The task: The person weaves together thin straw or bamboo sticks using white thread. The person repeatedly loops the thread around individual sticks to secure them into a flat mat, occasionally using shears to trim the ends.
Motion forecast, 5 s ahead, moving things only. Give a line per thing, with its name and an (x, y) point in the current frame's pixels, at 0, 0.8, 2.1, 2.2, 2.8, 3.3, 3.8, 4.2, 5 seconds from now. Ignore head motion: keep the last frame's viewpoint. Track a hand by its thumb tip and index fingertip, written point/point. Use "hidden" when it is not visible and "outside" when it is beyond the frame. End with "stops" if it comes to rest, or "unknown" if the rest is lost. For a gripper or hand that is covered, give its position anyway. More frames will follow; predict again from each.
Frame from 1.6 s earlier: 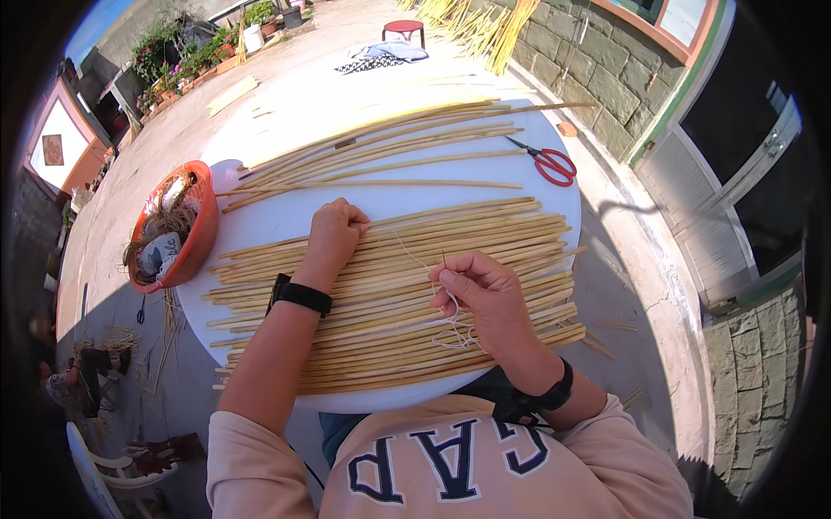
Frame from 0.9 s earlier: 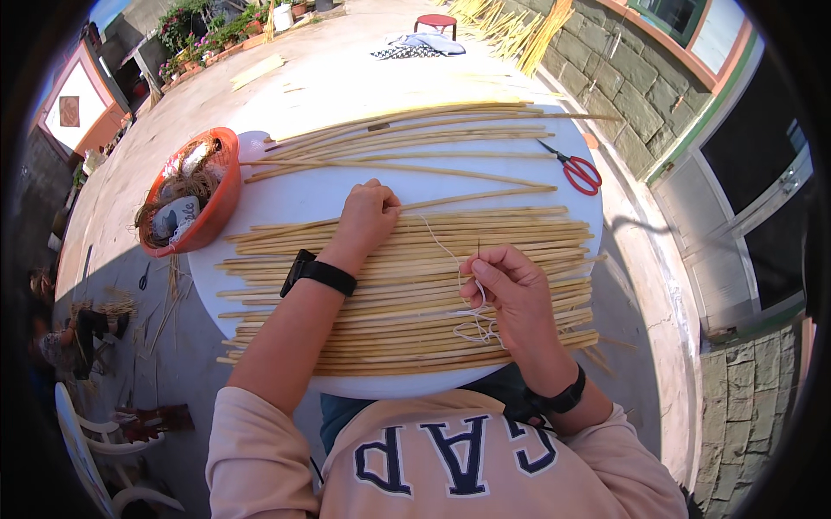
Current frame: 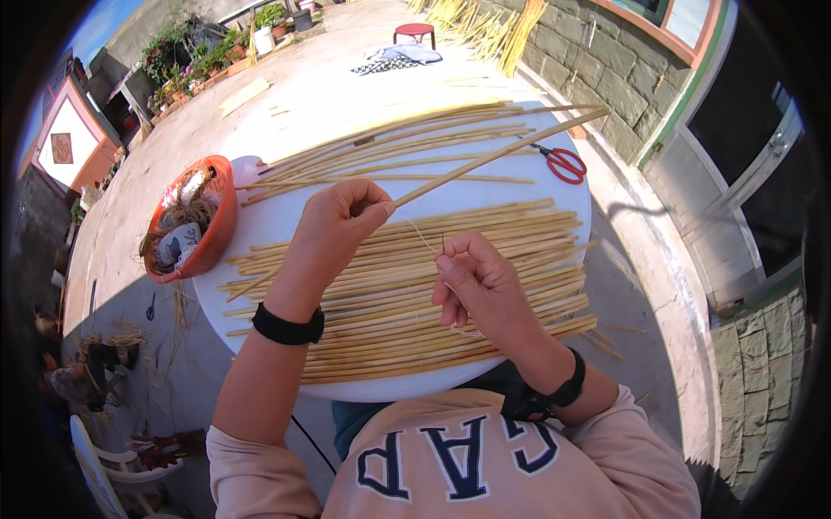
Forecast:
sewing needle: (443, 247) (429, 261) (438, 271) (438, 271) (446, 290) (450, 298) (450, 291) (450, 286) (448, 263)
white thread: (454, 324) (537, 335) (539, 335) (539, 334) (538, 333) (537, 333) (444, 261) (438, 255) (485, 329)
thin straw stick: (393, 205) (417, 245) (427, 255) (430, 255) (438, 280) (444, 289) (453, 303) (446, 292) (444, 270)
left hand: (388, 208)/(384, 215) (405, 242)/(408, 246) (419, 259)/(412, 264) (420, 262)/(411, 265) (428, 288)/(423, 289) (434, 298)/(426, 298) (438, 314)/(439, 308) (429, 302)/(433, 294) (436, 280)/(428, 275)
right hand: (442, 262)/(441, 263) (436, 279)/(433, 280) (446, 284)/(443, 291) (448, 287)/(443, 293) (452, 302)/(447, 306) (455, 305)/(448, 307) (459, 311)/(452, 312) (457, 303)/(451, 299) (482, 264)/(488, 245)

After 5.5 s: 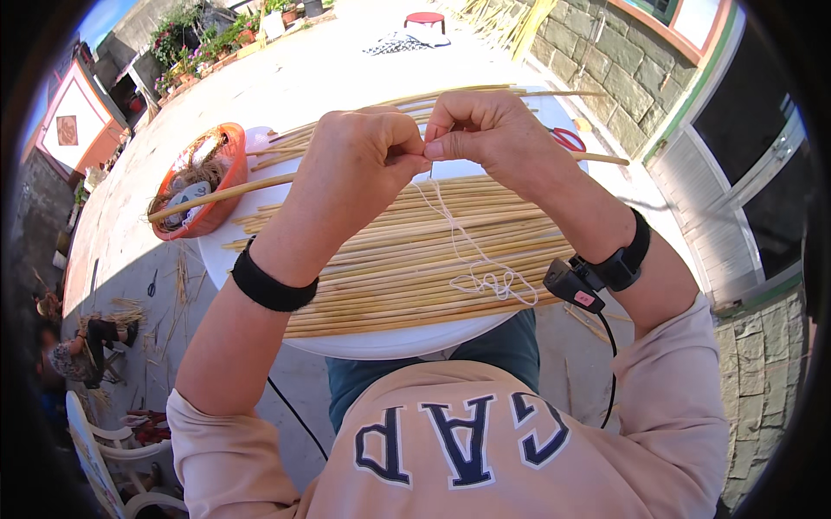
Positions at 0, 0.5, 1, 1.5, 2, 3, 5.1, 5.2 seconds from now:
sewing needle: (431, 166) (433, 140) hidden hidden hidden hidden hidden hidden
white thread: (483, 275) (481, 271) (445, 234) (443, 202) (446, 200) (454, 91) (491, 88) (495, 87)
thin straw stick: (422, 158) (427, 149) (420, 167) (412, 147) (420, 143) (403, 183) (388, 194) (388, 194)
left hand: (417, 160)/(409, 153) (427, 152)/(420, 145) (414, 165)/(407, 163) (406, 145)/(396, 140) (416, 136)/(409, 133) (398, 179)/(393, 177) (362, 152)/(369, 144) (364, 151)/(371, 142)
right hand: (429, 152)/(434, 147) (432, 128)/(440, 122) outside (468, 24)/(471, 19) (426, 131)/(434, 129) outside outside outside

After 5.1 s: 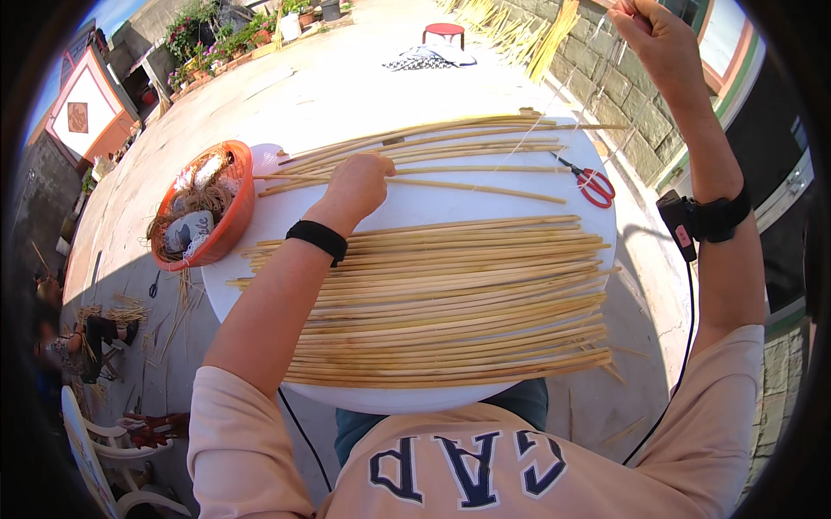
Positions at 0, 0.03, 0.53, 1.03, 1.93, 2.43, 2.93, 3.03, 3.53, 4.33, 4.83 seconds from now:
sewing needle: hidden hidden hidden hidden (492, 191) (496, 203) (488, 214) (488, 214) (486, 218) (493, 233) (499, 249)
white thread: (530, 130) (535, 130) (567, 133) (598, 133) (520, 282) (587, 270) (585, 271) (585, 271) (583, 271) (582, 268) (520, 296)
thin straw stick: (414, 183) (414, 183) (414, 183) (436, 131) (479, 173) (482, 185) (479, 193) (479, 193) (478, 199) (495, 251) (492, 251)
left hand: (380, 183)/(388, 175) (382, 183)/(390, 172) (390, 180)/(393, 178) (431, 138)/(431, 137) (474, 181)/(462, 178) (477, 190)/(465, 188) (474, 200)/(461, 196) (474, 203)/(461, 199) (471, 205)/(461, 203) (486, 262)/(493, 258) (484, 258)/(496, 255)
right hand: (630, 25)/(639, 34) (628, 25)/(638, 34) (643, 53)/(647, 59) (640, 78)/(646, 80) (499, 213)/(482, 219) (498, 225)/(481, 236) (492, 234)/(475, 246) (492, 236)/(475, 248) (492, 240)/(475, 250) (501, 257)/(485, 268) (551, 262)/(562, 238)

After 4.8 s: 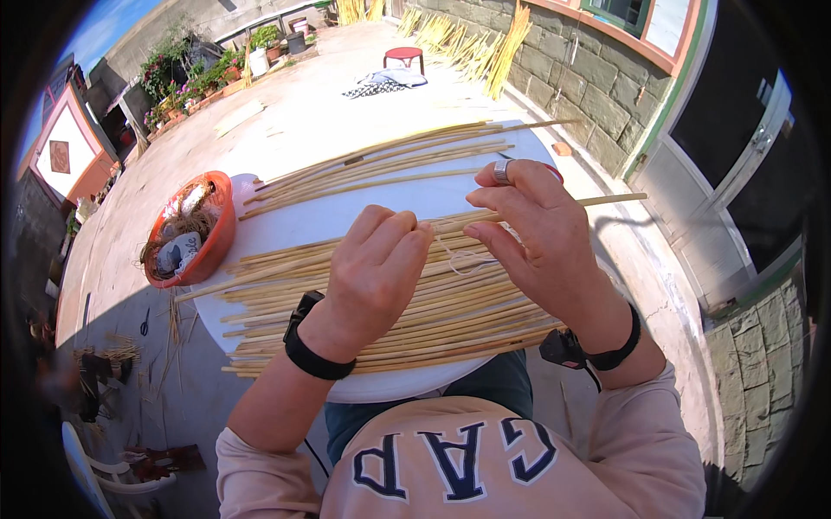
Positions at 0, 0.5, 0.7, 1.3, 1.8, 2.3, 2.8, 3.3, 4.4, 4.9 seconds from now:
white thread: (457, 263) (457, 264) (456, 265) (460, 270) (431, 243) (473, 190) (436, 217) (425, 142) (440, 143) (441, 140)
thin straw stick: (428, 230) (430, 239) (429, 240) (430, 229) (411, 199) (398, 183) (405, 176) (388, 213) (384, 225) (388, 229)
left hand: (422, 237)/(428, 229) (421, 260)/(427, 244) (418, 261)/(423, 246) (432, 230)/(429, 226) (410, 202)/(411, 197) (393, 185)/(395, 178) (403, 179)/(401, 174) (386, 210)/(383, 210) (376, 226)/(377, 223) (372, 227)/(380, 226)
right hand: (479, 230)/(483, 207) (455, 239)/(457, 236) (467, 226)/(475, 233) (443, 223)/(449, 214) outside (485, 70)/(489, 61) (421, 165)/(426, 162) outside (528, 22)/(534, 18) (524, 6)/outside

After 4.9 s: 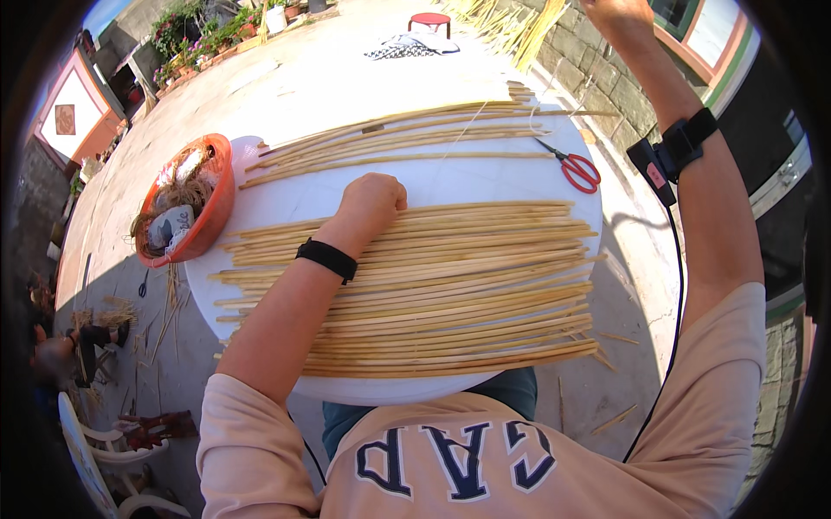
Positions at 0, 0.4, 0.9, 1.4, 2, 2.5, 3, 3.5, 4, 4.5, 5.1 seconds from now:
white thread: (475, 117) (474, 117) (490, 120) (517, 137) (588, 166) (607, 193) (632, 236) (604, 261) stops
thin straw stick: (397, 158) (397, 158) (397, 158) (395, 165) (389, 143) (398, 140) (402, 147) (392, 114) (412, 165) stops
left hand: (388, 206)/(396, 205) (387, 208)/(396, 207) (376, 178)/(378, 164) (376, 163)/(378, 159) (380, 146)/(384, 147) (392, 140)/(402, 140) (402, 141)/(414, 140) (378, 121)/(387, 114) (379, 147)/(377, 144) (367, 143)/(369, 137) (374, 151)/(376, 149)
right hand: outside outside (587, 14)/(590, 9) (605, 51)/(606, 51) (693, 81)/(696, 90) (743, 144)/(739, 148) (670, 166)/(661, 167) (579, 303)/(574, 299) (568, 315)/(564, 311) (562, 319)/(561, 315) (559, 318)/(556, 315)

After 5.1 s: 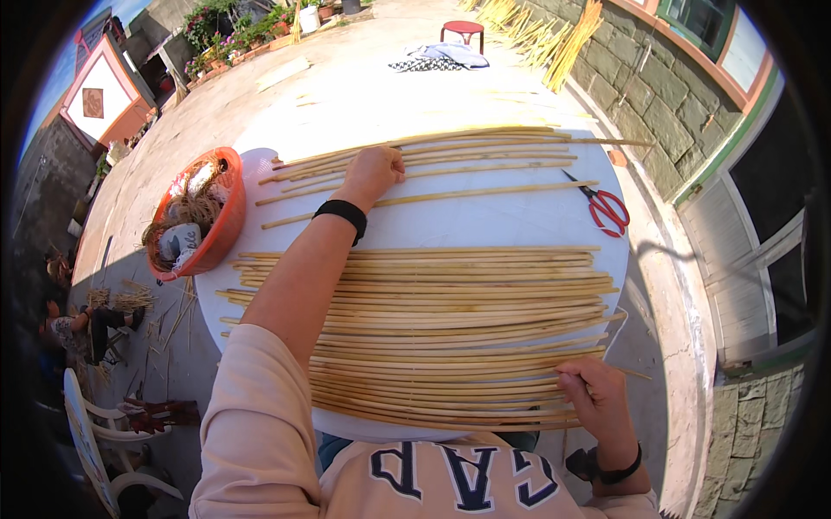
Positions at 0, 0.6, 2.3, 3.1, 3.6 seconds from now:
white thread: (622, 318) (620, 316) (502, 489) (462, 370) (463, 372)
thin straw stick: (404, 153) (478, 150) (404, 143) (423, 245) (436, 252)
left hand: (392, 173)/(395, 170) (468, 155)/(470, 143) (403, 149)/(406, 151) (413, 250)/(417, 249) (430, 256)/(435, 252)
right hand: (565, 375)/(562, 371) (617, 336)/(610, 331) unknown

